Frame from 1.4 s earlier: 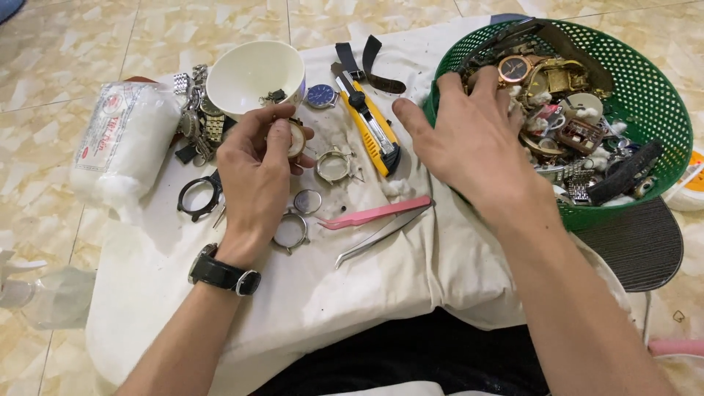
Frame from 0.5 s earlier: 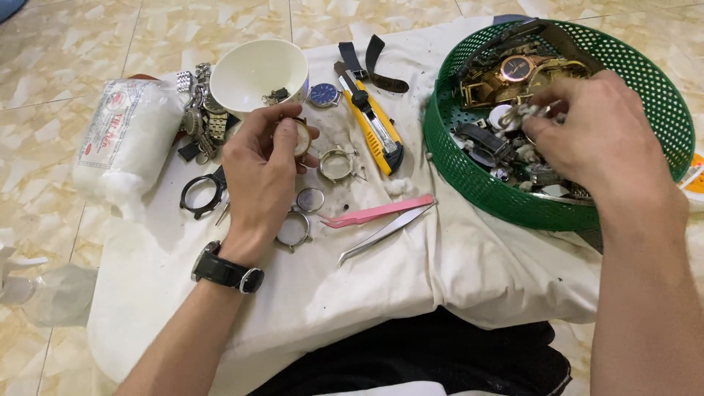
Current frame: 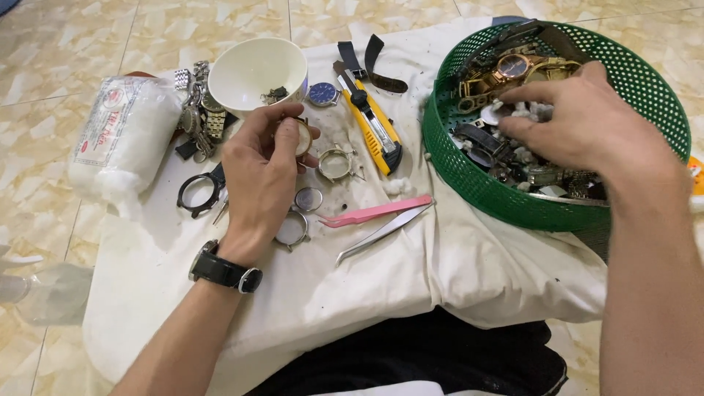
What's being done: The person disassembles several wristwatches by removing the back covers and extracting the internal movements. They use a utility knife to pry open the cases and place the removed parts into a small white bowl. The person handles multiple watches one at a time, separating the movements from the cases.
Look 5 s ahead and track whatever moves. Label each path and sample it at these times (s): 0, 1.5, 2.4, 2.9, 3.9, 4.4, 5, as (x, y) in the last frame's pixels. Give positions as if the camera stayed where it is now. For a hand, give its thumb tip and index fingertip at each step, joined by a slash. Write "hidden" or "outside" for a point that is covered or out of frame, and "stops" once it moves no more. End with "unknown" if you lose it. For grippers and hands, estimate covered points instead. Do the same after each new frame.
small gold watch case: (298, 137) (384, 119) (386, 122) (386, 122) (366, 112) (364, 105) (350, 97)
round metal watch back cover: hidden (515, 84) (386, 120) (386, 121) (367, 117) (366, 113) (351, 103)
left hand: (292, 125)/(304, 108) (355, 114)/(389, 96) (382, 139)/(398, 104) (377, 132)/(394, 99) (364, 116)/(367, 105) (359, 111)/(366, 93) (349, 109)/(350, 100)
right hand: (502, 121)/(512, 95) (536, 81)/(528, 68) (408, 118)/(392, 106) (404, 116)/(397, 107) (381, 112)/(377, 110) (378, 107)/(378, 103) (360, 105)/(360, 108)

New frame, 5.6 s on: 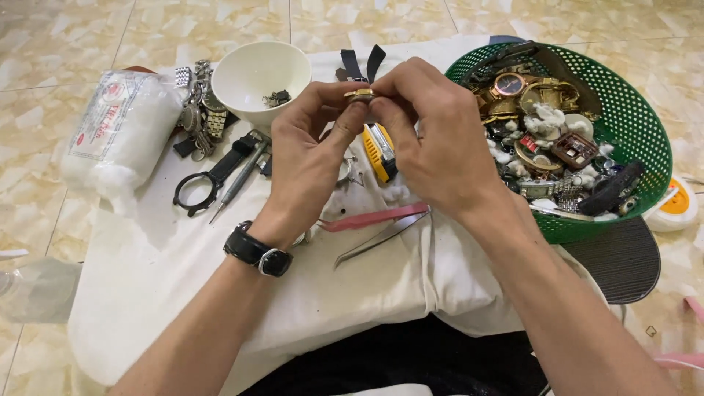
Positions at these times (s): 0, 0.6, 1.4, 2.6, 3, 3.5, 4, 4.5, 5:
small gold watch case: (360, 95) (350, 89) (353, 97) (355, 95) (358, 94) (473, 111) (467, 113) (462, 116) (456, 118)
left hand: (365, 112)/(367, 89) (344, 95)/(350, 76) (358, 109)/(355, 90) (357, 109)/(354, 94) (366, 103)/(356, 88) (473, 118)/(490, 106) (469, 101)/(473, 111) (453, 102)/(460, 101) (340, 98)/(353, 85)
right hand: (378, 106)/(377, 100) (371, 90)/(359, 70) (370, 102)/(358, 87) (372, 101)/(361, 94) (374, 141)/(360, 132) (357, 202)/(355, 171) (362, 199)/(364, 170) (369, 185)/(379, 138) (363, 158)/(365, 147)

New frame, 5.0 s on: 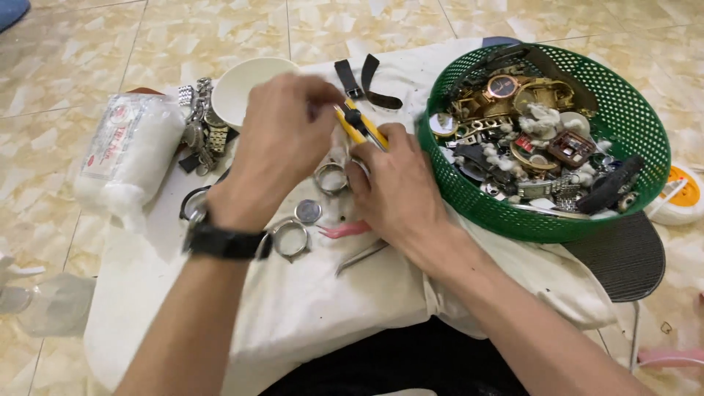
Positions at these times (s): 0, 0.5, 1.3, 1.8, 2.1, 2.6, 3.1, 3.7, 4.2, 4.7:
black watch strap pieces: (364, 81) (356, 67) (371, 77) hidden hidden hidden hidden hidden hidden hidden
pink tweezers: (347, 230) (347, 230) (348, 206) (362, 203) (355, 203) (314, 181) (309, 170) (303, 179) stops
small white bowl: (252, 91) (252, 91) (252, 91) (252, 91) (252, 91) (252, 91) (252, 91) (252, 91) (259, 103) (280, 91)
left hand: (324, 113)/(337, 99) (350, 212)/(341, 167) (343, 209)/(333, 193) (350, 212)/(352, 193) (341, 213)/(336, 198) (314, 192)/(310, 172) (305, 188)/(292, 176) (336, 205)/(323, 195) (232, 100)/(213, 113) (260, 123)/(248, 107)
right hand: (352, 168)/(354, 157) (347, 93)/(346, 97) (392, 90)/(377, 69) (519, 197)/(495, 195) (391, 173)/(370, 174) (350, 153)/(349, 153) (353, 159)/(351, 163) (353, 187)/(350, 187) (353, 179)/(355, 183) (306, 104)/(305, 98)

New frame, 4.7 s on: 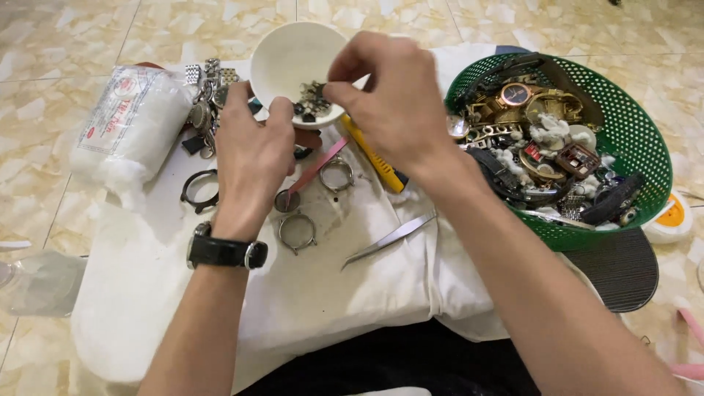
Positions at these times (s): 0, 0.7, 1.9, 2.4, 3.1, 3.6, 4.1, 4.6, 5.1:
small white bowl: (301, 75) (308, 90) (308, 95) (297, 91) (295, 80) (346, 118) (353, 142) (357, 168) (360, 161)
empty silver watch case: (337, 176) (337, 176) (337, 176) (336, 171) (439, 130) (351, 130) (435, 104) (541, 190) (510, 193)
left hand: (280, 106)/(266, 88) (281, 120)/(265, 99) (285, 117)/(269, 100) (268, 113)/(267, 107) (274, 103)/(269, 102) (307, 144)/(320, 123) (305, 153)/(323, 159) (306, 173)/(320, 170) (305, 259)/(286, 226)
right hand: (332, 90)/(331, 83) (372, 173)/(375, 175) (329, 102)/(332, 105) (341, 188)/(347, 184) (450, 100)/(442, 105) (363, 145)/(360, 143) (452, 90)/(444, 74) (550, 169)/(533, 178) (492, 144)/(484, 138)

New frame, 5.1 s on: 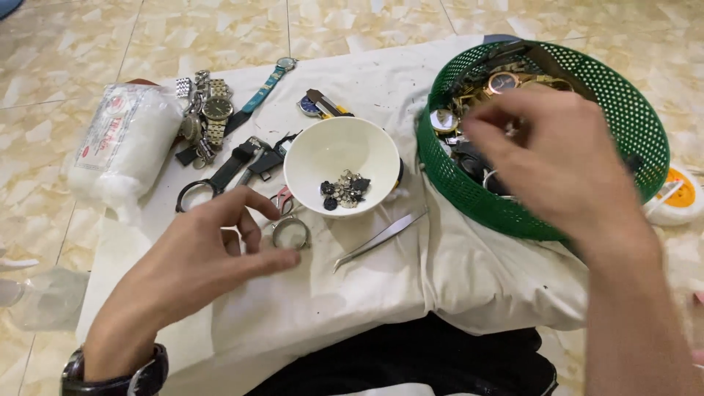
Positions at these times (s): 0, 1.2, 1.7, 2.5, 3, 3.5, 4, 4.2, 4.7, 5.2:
empty silver watch case: (290, 234) (224, 217) (212, 212) (171, 215) (177, 205) (196, 198) (161, 154) (264, 118) (598, 132) hidden
black watch case with strap: (215, 183) (215, 183) (215, 183) (215, 183) (215, 183) (198, 188) (184, 156) (268, 115) (609, 132) (559, 183)
left hand: (297, 260)/(279, 229) (217, 223)/(216, 203) (203, 212)/(205, 193) (193, 220)/(178, 183) (195, 197)/(172, 165) (213, 213)/(193, 173) (177, 161)/(151, 138) (288, 143)/(263, 89) (619, 153)/(621, 91) (546, 198)/(558, 152)
right hand: (476, 133)/(468, 128) (283, 210)/(272, 208) (280, 206)/(283, 215) (294, 203)/(283, 198) (293, 211)/(280, 212) (233, 193)/(223, 184) (243, 164)/(229, 146) (398, 133)/(389, 109) (611, 179)/(611, 156) (611, 209)/(580, 202)

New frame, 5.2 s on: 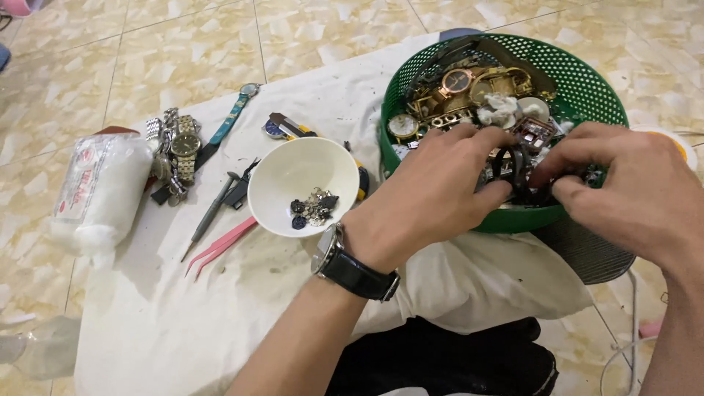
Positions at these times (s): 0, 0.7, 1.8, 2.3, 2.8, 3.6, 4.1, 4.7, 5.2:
black digital watch: (239, 190) hidden (177, 129) (205, 127) (307, 109) (549, 181) (544, 194) stops
gray precision screwdriver: (209, 217) hidden (195, 205) (213, 209) (317, 196) (434, 161) (508, 140) (329, 138) (269, 133)
left hand: (498, 188)/(505, 141) (249, 139)/(235, 128) (179, 164)/(205, 168) (213, 151)/(243, 173) (311, 127)/(350, 156) (496, 174)/(512, 162) (495, 150)/(508, 130) (312, 158)/(324, 161) (272, 164)/(262, 141)
right hand: (576, 188)/(545, 185) (404, 120)/(397, 116) (250, 151)/(238, 148) (210, 173)/(188, 134) (326, 138)/(320, 120) (545, 176)/(562, 153) (535, 148)/(519, 129) (360, 119)/(348, 99) (310, 94)/(320, 72)

